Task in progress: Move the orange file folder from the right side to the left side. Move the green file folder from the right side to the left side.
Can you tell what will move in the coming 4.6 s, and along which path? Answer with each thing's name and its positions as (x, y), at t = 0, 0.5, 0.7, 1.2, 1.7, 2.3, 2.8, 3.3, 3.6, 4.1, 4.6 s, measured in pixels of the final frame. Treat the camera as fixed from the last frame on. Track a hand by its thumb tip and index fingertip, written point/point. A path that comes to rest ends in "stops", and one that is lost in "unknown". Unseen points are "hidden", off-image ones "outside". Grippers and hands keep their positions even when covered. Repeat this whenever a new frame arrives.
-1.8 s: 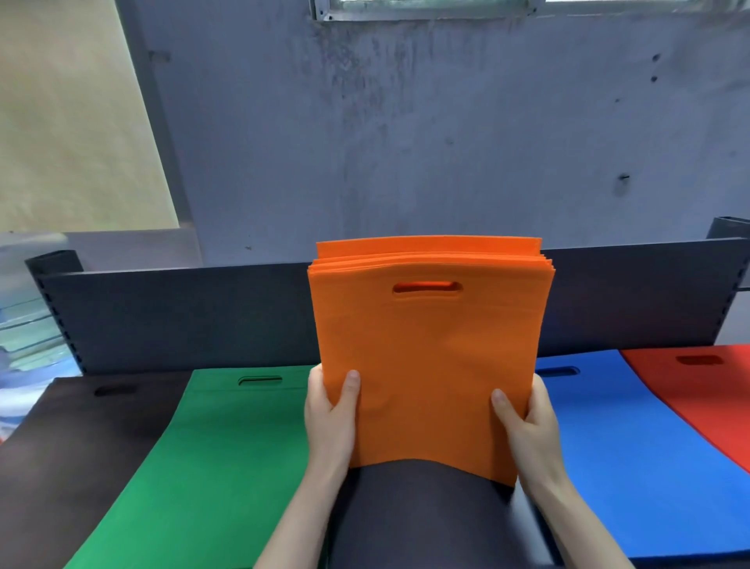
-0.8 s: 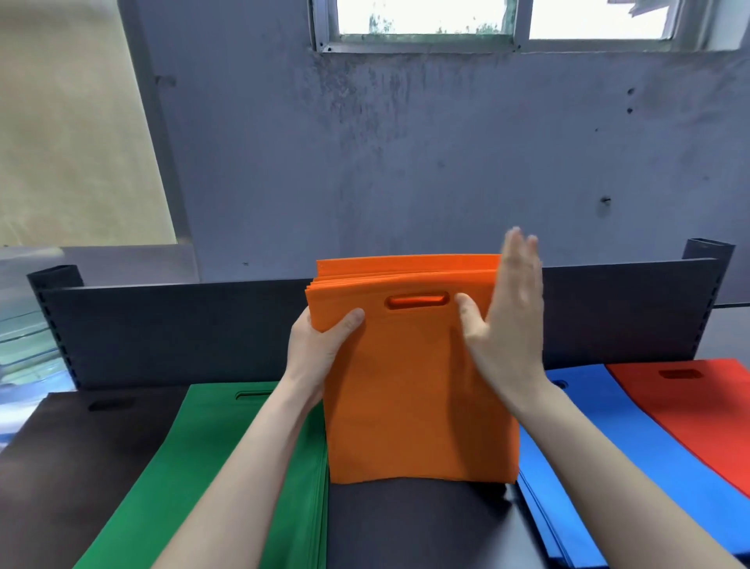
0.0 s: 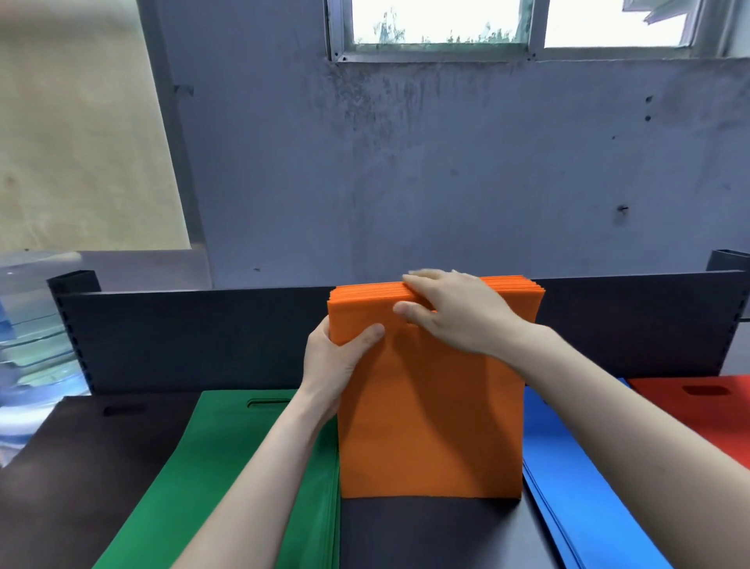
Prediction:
stack of orange bags: (431, 393) (432, 393) (432, 392) (436, 406) (436, 462) (435, 481) stops
left hand: (382, 324)/(370, 311) (375, 319)/(366, 306) (376, 321)/(368, 307) (366, 369)/(372, 374) (361, 435)/(362, 443) (366, 459)/(349, 468) (371, 459)/(350, 464) (340, 472)/(317, 466) (237, 487)/(214, 477) (165, 486)/(152, 482) (154, 487)/(161, 486)
right hand: (393, 298)/(400, 266) (496, 363)/(508, 330) (490, 394)/(486, 378) (499, 391)/(493, 380) (506, 437)/(501, 436) (509, 469)/(513, 471) (502, 466)/(512, 466) (442, 467)/(443, 426) (380, 481)/(379, 441) (307, 499)/(321, 482) (318, 456)/(332, 476)

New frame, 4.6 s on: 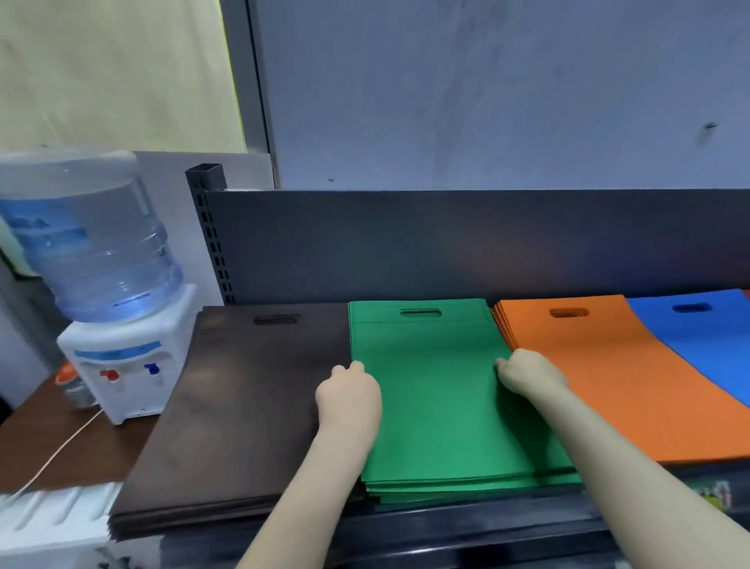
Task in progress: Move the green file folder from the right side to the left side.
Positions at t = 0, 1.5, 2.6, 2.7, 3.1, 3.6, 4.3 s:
stack of orange bags: (609, 373) (609, 373) (609, 373) (609, 373) (609, 373) (609, 373) (632, 375)
stack of green bags: (439, 387) (479, 280) (459, 389) stops
left hand: (360, 386)/(357, 386) (398, 299)/(374, 275) (392, 364)/(374, 380) (395, 362)/(377, 377) (395, 366)/(371, 370) (533, 351)/(520, 331) (562, 365)/(552, 366)
right hand: (501, 357)/(512, 374) (538, 311)/(553, 280) (518, 371)/(517, 368) (519, 370)/(519, 368) (520, 372)/(522, 365) (622, 351)/(622, 329) (668, 360)/(658, 350)

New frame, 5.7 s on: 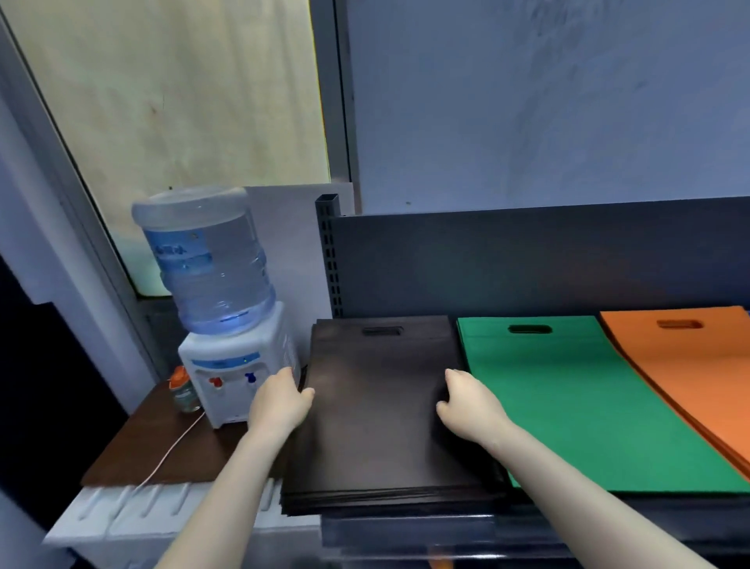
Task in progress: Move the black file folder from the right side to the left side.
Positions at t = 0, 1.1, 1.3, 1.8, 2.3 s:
stack of black bags: (381, 405) (374, 376) (387, 298) (393, 329) (391, 404)
left hand: (309, 386)/(290, 373) (300, 359)/(289, 341) (309, 318)/(289, 291) (311, 313)/(300, 314) (321, 374)/(319, 382)
right hand: (448, 400)/(448, 395) (437, 356)/(441, 337) (457, 317)/(463, 291) (464, 321)/(465, 308) (450, 373)/(451, 377)

